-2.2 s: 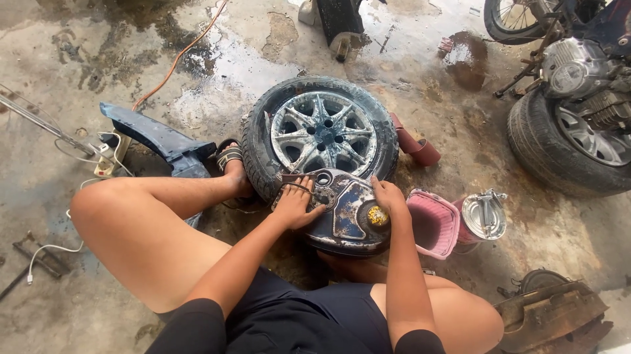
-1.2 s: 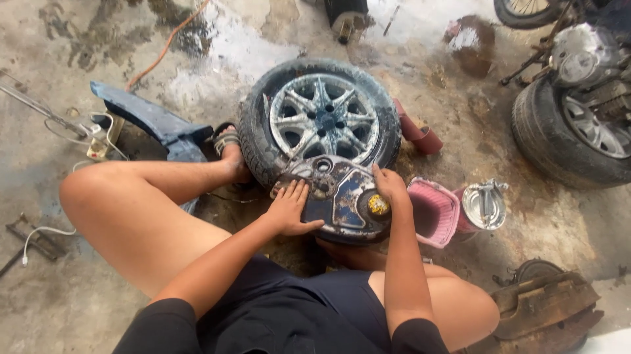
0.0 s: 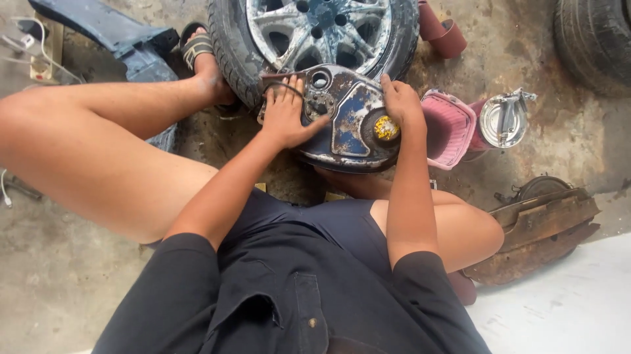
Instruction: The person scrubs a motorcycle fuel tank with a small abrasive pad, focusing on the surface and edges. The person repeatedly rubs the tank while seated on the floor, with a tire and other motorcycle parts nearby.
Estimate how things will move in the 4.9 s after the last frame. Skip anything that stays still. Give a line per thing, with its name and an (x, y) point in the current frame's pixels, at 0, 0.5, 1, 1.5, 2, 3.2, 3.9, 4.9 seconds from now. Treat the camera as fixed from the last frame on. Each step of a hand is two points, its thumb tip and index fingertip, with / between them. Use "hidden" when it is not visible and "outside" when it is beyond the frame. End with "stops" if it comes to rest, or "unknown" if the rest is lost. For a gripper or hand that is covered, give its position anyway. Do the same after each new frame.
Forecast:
right hand: (380, 73)/(379, 88) (384, 72)/(386, 99) (383, 72)/(388, 99) (384, 70)/(391, 96) (411, 68)/(387, 84) (337, 79)/(329, 88) (398, 62)/(379, 82) (395, 61)/(378, 81)

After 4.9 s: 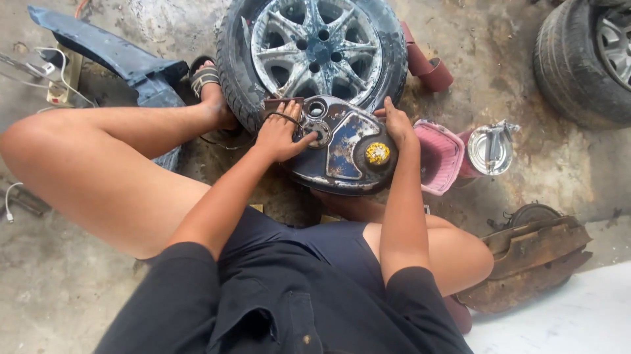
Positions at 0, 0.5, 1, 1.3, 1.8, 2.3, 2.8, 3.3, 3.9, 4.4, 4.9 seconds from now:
reddish-brown abrasive pad: (282, 107) (287, 117) (287, 113) (285, 111) (278, 116) (279, 129) (282, 132) (283, 119) (279, 123) (277, 117) (277, 122)
left hand: (320, 145)/(301, 110) (323, 158)/(304, 116) (328, 148)/(304, 111) (326, 150)/(302, 112) (327, 156)/(296, 118) (322, 163)/(299, 127) (318, 173)/(302, 132) (322, 153)/(301, 117) (316, 163)/(298, 123) (318, 154)/(293, 117) (320, 163)/(293, 125)
right hand: (387, 98)/(372, 116) (388, 96)/(373, 114) (388, 98)/(374, 116) (388, 96)/(373, 115) (389, 97)/(372, 115) (390, 98)/(373, 115) (388, 99)/(372, 116) (388, 101)/(373, 119) (430, 116)/(411, 123) (437, 150)/(432, 148) (340, 116)/(333, 129)

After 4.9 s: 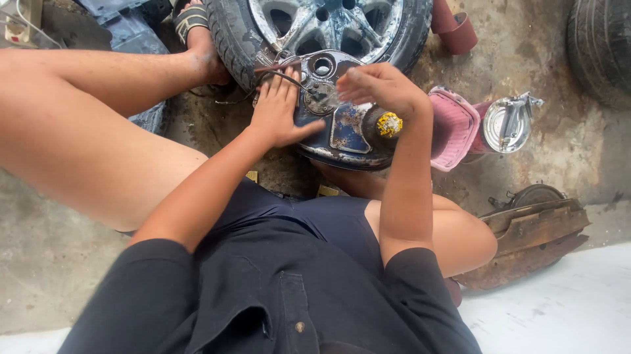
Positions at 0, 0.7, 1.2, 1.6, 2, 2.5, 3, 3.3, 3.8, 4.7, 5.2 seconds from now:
reddish-brown abrasive pad: (276, 72) (268, 77) (274, 73) (282, 60) (280, 61) (279, 66) (281, 61) (283, 68) (272, 63) (283, 64) (280, 62)
left hand: (324, 124)/(295, 76) (323, 130)/(291, 78) (321, 118)/(292, 71) (332, 103)/(303, 56) (330, 111)/(299, 60) (328, 121)/(297, 72) (327, 108)/(298, 61) (326, 121)/(299, 71) (325, 102)/(291, 56) (324, 110)/(297, 64) (332, 114)/(295, 66)
right hand: (353, 69)/(343, 84) (403, 49)/(387, 69) stops

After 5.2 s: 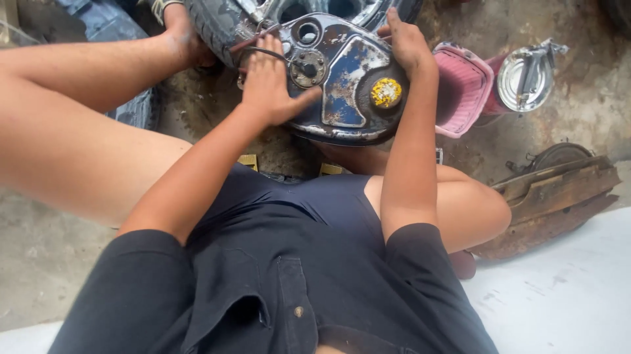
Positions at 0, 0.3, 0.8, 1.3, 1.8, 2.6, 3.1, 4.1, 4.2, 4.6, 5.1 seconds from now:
reddish-brown abrasive pad: (258, 42) (255, 47) (260, 44) (257, 44) (257, 65) (254, 75) (249, 57) (257, 50) (256, 47) (262, 42) (261, 44)
left hand: (320, 94)/(277, 44) (319, 93)/(278, 41) (313, 99)/(282, 44) (311, 94)/(278, 37) (312, 122)/(277, 61) (310, 120)/(273, 65) (311, 99)/(271, 54) (311, 89)/(275, 45) (316, 83)/(274, 36) (318, 91)/(279, 39) (320, 100)/(282, 47)
right hand: (392, 11)/(376, 38) (393, 11)/(377, 38) (392, 11)/(377, 38) (390, 23)/(377, 34) (390, 19)/(375, 38) (386, 25)/(373, 42) (388, 24)/(377, 40) (389, 17)/(376, 38) stops

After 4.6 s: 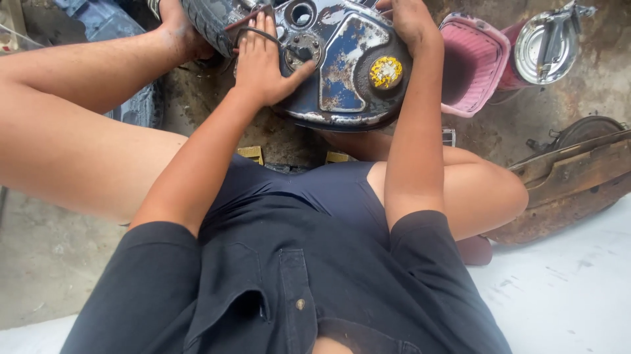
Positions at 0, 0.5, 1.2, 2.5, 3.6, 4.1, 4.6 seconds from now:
reddish-brown abrasive pad: (250, 26) (249, 28) (249, 27) (245, 27) (242, 40) (247, 52) (241, 42)
left hand: (312, 74)/(268, 22) (314, 84)/(272, 29) (310, 79)/(272, 26) (307, 69)/(268, 22) (306, 79)/(268, 32) (313, 94)/(276, 39) (301, 77)/(261, 34)
right hand: outside/(372, 13) outside/(374, 12) outside/(375, 11) (454, 70)/(448, 75) (309, 17)/(307, 36) outside/(369, 4) outside/(367, 10)

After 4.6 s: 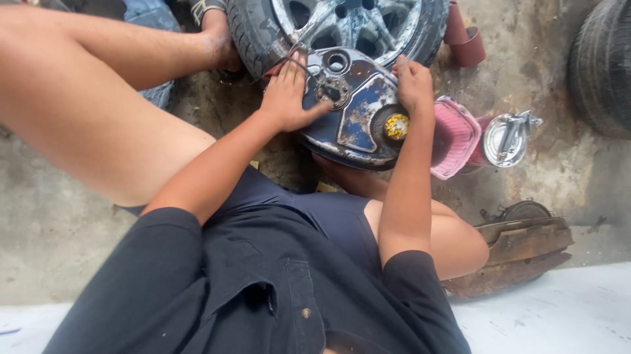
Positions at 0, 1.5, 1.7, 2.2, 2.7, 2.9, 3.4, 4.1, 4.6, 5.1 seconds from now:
reddish-brown abrasive pad: (285, 66) (289, 83) (288, 69) (292, 74) (293, 97) (290, 63) (288, 87) (287, 70) (291, 90) (291, 76)
left hand: (331, 109)/(301, 64) (336, 125)/(301, 76) (336, 104)/(299, 63) (341, 121)/(305, 70) (335, 142)/(309, 84) (337, 118)/(302, 70) (337, 137)/(302, 82) (334, 123)/(303, 70) (333, 141)/(310, 80) (332, 119)/(308, 67)
right hand: (399, 53)/(390, 72) (399, 52)/(390, 74) (398, 51)/(393, 75) (396, 53)/(400, 78) (396, 53)/(395, 75) (393, 54)/(399, 79) (449, 61)/(425, 69) (466, 95)/(461, 105) (357, 62)/(343, 72) (417, 55)/(399, 67)

